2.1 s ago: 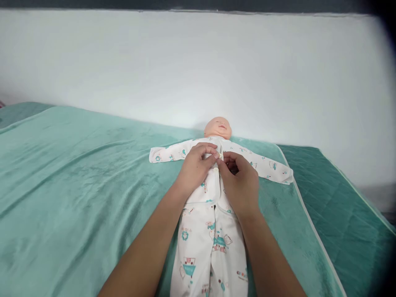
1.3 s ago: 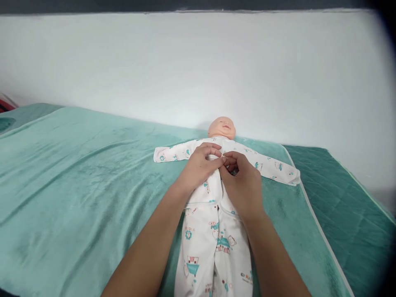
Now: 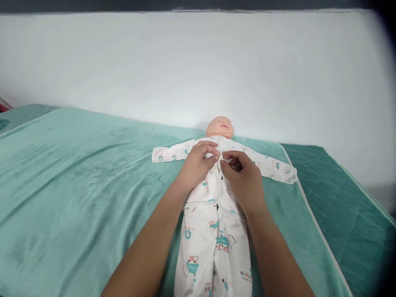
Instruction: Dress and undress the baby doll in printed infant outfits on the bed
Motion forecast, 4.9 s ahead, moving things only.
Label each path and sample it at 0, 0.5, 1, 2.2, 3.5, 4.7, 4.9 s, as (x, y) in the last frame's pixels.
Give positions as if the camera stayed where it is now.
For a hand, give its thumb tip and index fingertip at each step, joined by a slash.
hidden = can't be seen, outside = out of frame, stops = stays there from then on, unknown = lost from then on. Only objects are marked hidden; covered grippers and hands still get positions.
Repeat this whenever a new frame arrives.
white baby shirt with teal print: (220, 165) (219, 164) (220, 164) (222, 167) (222, 170) (222, 172) (223, 177)
left hand: (217, 156)/(221, 157) (219, 156)/(222, 159) (216, 157)/(220, 160) (222, 173)/(221, 171) (221, 177)/(222, 181) (194, 204)/(203, 194) (185, 217)/(195, 207)
right hand: (226, 163)/(224, 157) (224, 162)/(224, 156) (224, 163)/(224, 155) (223, 179)/(226, 181) (223, 184)/(224, 177) (232, 203)/(229, 185) (242, 228)/(237, 204)

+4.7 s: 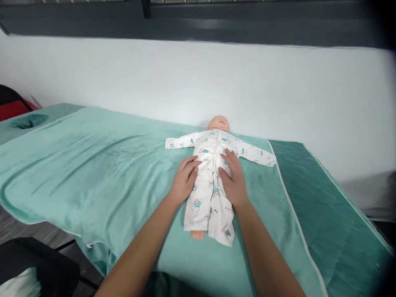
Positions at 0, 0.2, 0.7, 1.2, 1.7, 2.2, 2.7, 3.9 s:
white baby pants with teal print: (210, 202) (210, 202) (210, 202) (211, 204) (213, 204) (210, 210) (209, 225) (211, 211)
left hand: (197, 169)/(203, 164) (190, 178)/(197, 172) (186, 178)/(187, 179) (197, 174)/(199, 166) (194, 197)/(196, 195) (190, 233)/(191, 232) (182, 240)/(182, 239) (183, 199)/(185, 192)
right hand: (222, 169)/(220, 157) (228, 184)/(225, 169) (234, 186)/(234, 188) (235, 184)/(234, 179) (240, 189)/(239, 177) (213, 239)/(204, 224) (215, 253)/(212, 256) (253, 220)/(249, 206)

